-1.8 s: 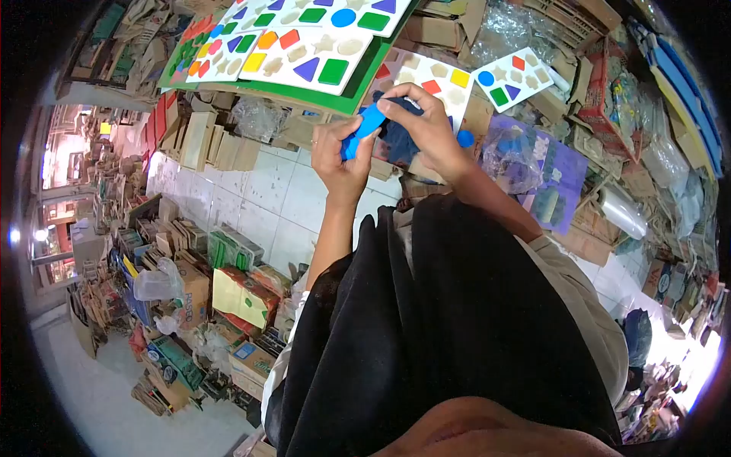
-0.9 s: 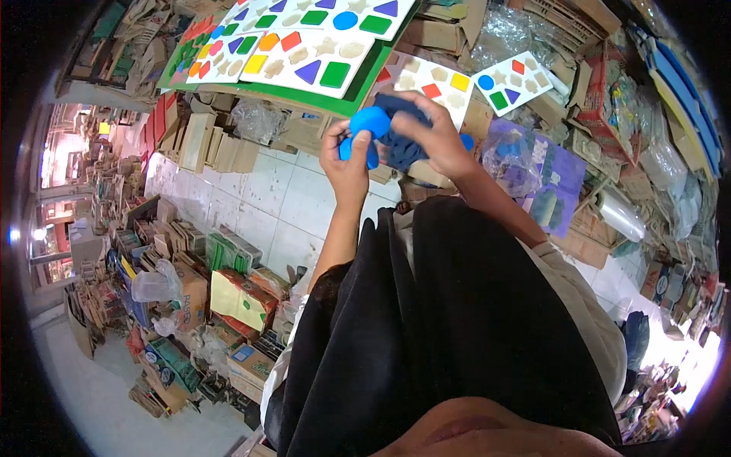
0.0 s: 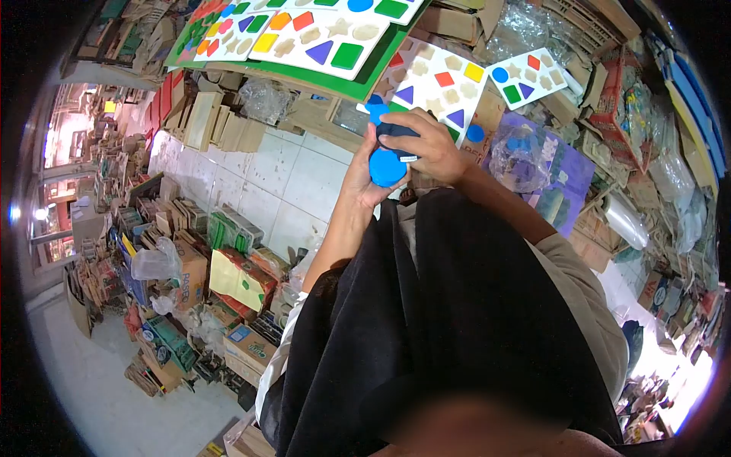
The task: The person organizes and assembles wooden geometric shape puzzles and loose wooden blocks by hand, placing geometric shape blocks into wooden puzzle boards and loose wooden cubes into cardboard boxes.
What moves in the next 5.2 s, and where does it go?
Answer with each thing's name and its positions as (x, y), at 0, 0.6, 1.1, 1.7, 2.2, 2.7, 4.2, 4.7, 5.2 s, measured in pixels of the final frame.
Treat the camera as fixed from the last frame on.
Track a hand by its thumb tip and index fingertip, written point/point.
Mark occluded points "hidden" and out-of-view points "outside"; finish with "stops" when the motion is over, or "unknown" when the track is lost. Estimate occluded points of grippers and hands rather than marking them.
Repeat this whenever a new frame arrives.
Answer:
dark blue cloth: (396, 137) (407, 141) (423, 133) (500, 147) (531, 179) (533, 178) (428, 99) (434, 120) (419, 130)
blue wooden disc: (378, 115) (385, 120) (389, 131) (360, 29) stops
blue wooden disc: (386, 167) (390, 165) (382, 170) (331, 55) (328, 31) hidden (431, 127) (417, 125) (391, 116)
blue wooden disc: hidden hidden hidden hidden hidden hidden (421, 143) (395, 135) (364, 124)
left hand: (367, 121)/(390, 132) (368, 123)/(398, 125) (372, 128)/(392, 143) (356, 32)/(350, 46) (359, 26)/(352, 30) (364, 31)/(360, 15) (414, 115)/(430, 109) (431, 144)/(407, 102) (377, 119)/(383, 96)
right hand: (394, 160)/(387, 140) (406, 159)/(394, 142) (391, 111)/(393, 108) (499, 120)/(498, 122) (539, 155)/(539, 156) (541, 154)/(540, 156) (446, 101)/(440, 93) (434, 92)/(431, 88) (431, 118)/(438, 108)

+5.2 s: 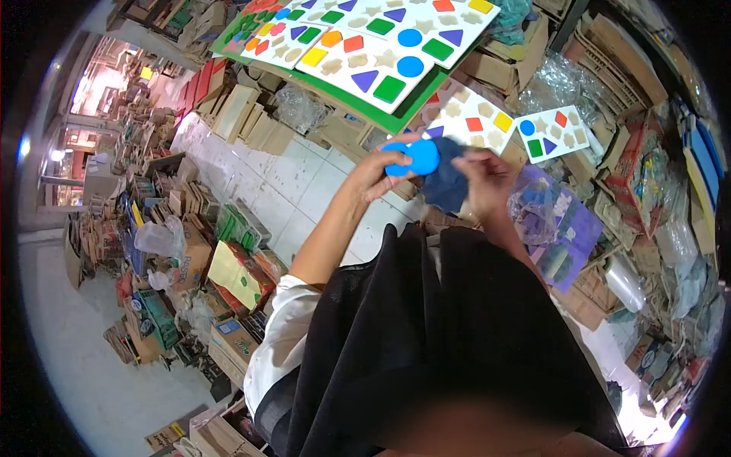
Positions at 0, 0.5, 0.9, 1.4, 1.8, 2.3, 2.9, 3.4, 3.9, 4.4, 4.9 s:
dark blue cloth: (444, 176) (538, 201) (537, 204) (421, 127) (451, 153) (437, 178) (437, 150) (457, 174) (447, 171) (456, 171) (483, 181)
blue wooden disc: (421, 158) (283, 51) (293, 53) stops
blue wooden disc: (395, 160) hidden hidden hidden (424, 137) (420, 151) (416, 155) (422, 156) (406, 147) (404, 169) (406, 165)
left hand: (409, 159)/(417, 137) (281, 46)/(275, 45) (291, 48)/(286, 50) (415, 94)/(450, 100) (441, 146)/(441, 130) (437, 164)/(431, 152) (426, 154)/(427, 132) (430, 164)/(430, 152) (405, 150)/(425, 134) (406, 170)/(418, 155) (417, 176)/(418, 160)
right hand: (457, 166)/(465, 158) (565, 206)/(573, 205) (564, 198)/(570, 197) (433, 128)/(428, 100) (462, 122)/(460, 113) (433, 140)/(431, 131) (423, 148)/(428, 139) (457, 153)/(450, 147) (450, 188)/(443, 167) (470, 171)/(466, 142) (512, 180)/(507, 162)

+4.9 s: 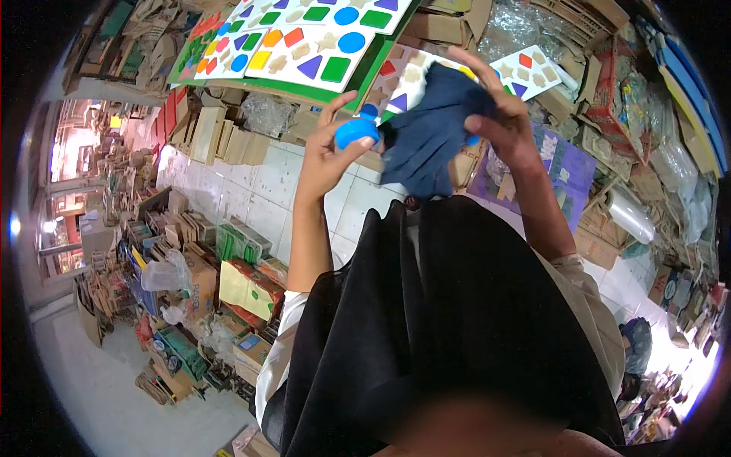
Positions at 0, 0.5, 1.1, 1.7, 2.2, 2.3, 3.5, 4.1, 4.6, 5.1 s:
dark blue cloth: (434, 128) (372, 124) (365, 125) (364, 139) (339, 78) (324, 95) (451, 96) (489, 176) (546, 192) (569, 192)
blue wooden disc: (356, 135) (355, 123) (349, 135) (365, 121) (314, 81) (317, 71) (294, 15) stops
left hand: (369, 143)/(368, 127) (359, 130)/(356, 104) (354, 140)/(347, 123) (368, 135)/(356, 123) (320, 83)/(310, 73) (318, 80)/(310, 71) (294, 11)/(294, 7) (297, 2)/outside (470, 144)/(480, 127) (494, 147)/(502, 130)
right hand: (464, 118)/(455, 102) (392, 155)/(379, 130) (388, 158)/(369, 139) (391, 158)/(377, 138) (352, 103)/(339, 85) (344, 105)/(331, 87) (441, 106)/(455, 86) (493, 170)/(495, 155) (548, 178)/(547, 181) (571, 187)/(571, 186)

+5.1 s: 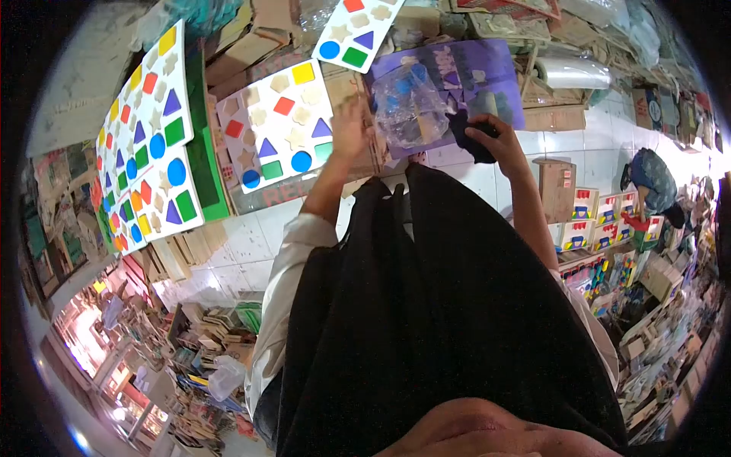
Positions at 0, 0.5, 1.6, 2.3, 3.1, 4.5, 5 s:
dark blue cloth: (472, 136) hidden (409, 63) (411, 77) (432, 52) (427, 45) (396, 42)
blue wooden disc: hidden hidden hidden hidden (422, 93) (437, 109) hidden
left hand: (372, 126)/(368, 105) (412, 91)/(405, 81) (390, 44)/(415, 45) (395, 70)/(410, 68) (414, 79)/(423, 71) (437, 82)/(441, 73) (408, 58)/(418, 53)
right hand: (470, 131)/(472, 125) (513, 201)/(514, 199) (412, 49)/(416, 40) (429, 70)/(432, 66) (447, 31)/(440, 53) (424, 32)/(408, 43) (396, 39)/(407, 42)

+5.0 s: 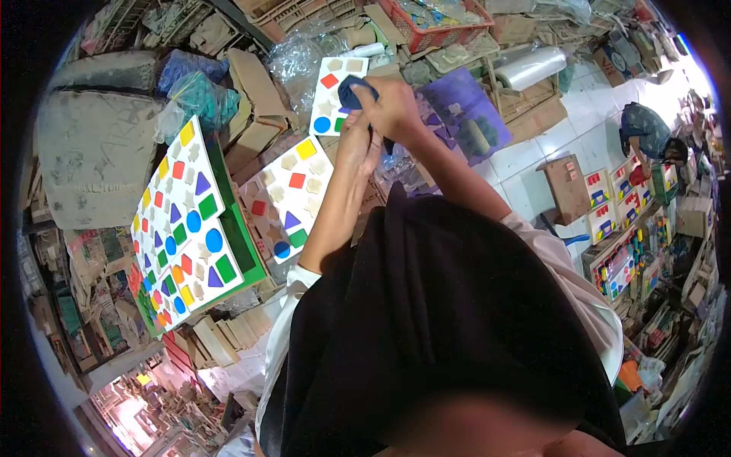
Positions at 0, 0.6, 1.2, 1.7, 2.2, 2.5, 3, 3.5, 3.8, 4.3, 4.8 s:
dark blue cloth: (355, 94) (344, 97) (317, 126) (389, 136) (423, 170) (400, 183) (396, 182) (345, 194) (326, 211) (314, 220) (312, 158)
blue wooden disc: hidden hidden hidden (270, 180) (157, 255) (169, 254) (166, 255) (151, 282) stops
blue wooden disc: hidden hidden hidden (239, 178) hidden hidden hidden (164, 290) (247, 266) (268, 210) (272, 152)
left hand: (370, 104)/(377, 98) (354, 105)/(357, 98) (317, 123)/(348, 117) (224, 197)/(245, 177) (144, 269)/(141, 269) (155, 266)/(154, 263) (159, 272)/(152, 261) (154, 301)/(159, 272) (233, 255)/(252, 250) (281, 200)/(280, 198) (255, 138)/(268, 136)
right hand: (353, 91)/(364, 92) (348, 99)/(348, 88) (321, 126)/(317, 105) (409, 84)/(415, 75) (434, 113)/(435, 105) (431, 126)/(431, 117) (419, 110)/(412, 97) (348, 163)/(339, 135) (327, 183)/(316, 178) (313, 196)/(315, 184) (304, 141)/(291, 121)

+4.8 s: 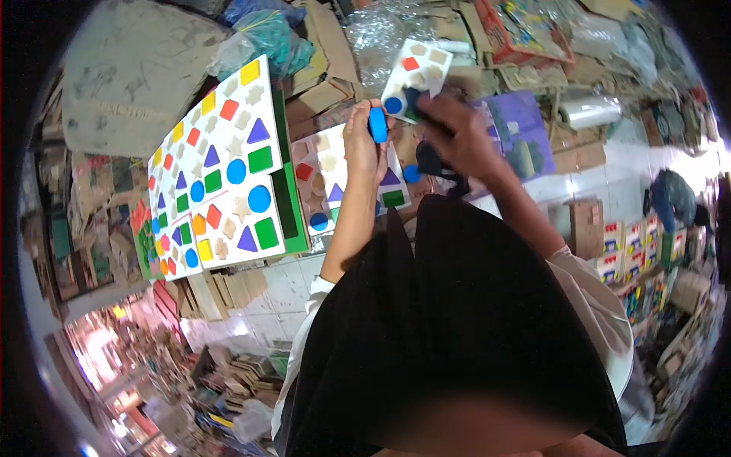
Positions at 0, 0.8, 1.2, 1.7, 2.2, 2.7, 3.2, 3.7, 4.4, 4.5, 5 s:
dark blue cloth: (432, 149) (416, 69) (424, 66) (437, 78) (448, 59) (443, 64) (452, 56) (472, 72) (448, 59) (450, 66) (454, 73)
blue wooden disc: (377, 125) (404, 74) (413, 70) (419, 74) (439, 71) (437, 78) (439, 67) (442, 64) (436, 81) (439, 84) (445, 86)
left hand: (362, 102)/(376, 105) (383, 50)/(393, 63) (393, 48)/(402, 60) (394, 49)/(392, 46) (419, 49)/(437, 49) (417, 62)/(433, 59) (418, 57)/(435, 53) (423, 53)/(435, 52) (410, 68)/(427, 67) (418, 68)/(435, 69) (419, 66)/(435, 69)
right hand: (427, 128)/(421, 101) (445, 104)/(425, 73) (450, 102)/(432, 69) (463, 113)/(444, 77) (461, 94)/(453, 62) (455, 94)/(451, 74) (455, 77)/(452, 62) (460, 89)/(467, 71) (452, 90)/(449, 64) (457, 95)/(452, 67) (456, 101)/(453, 75)

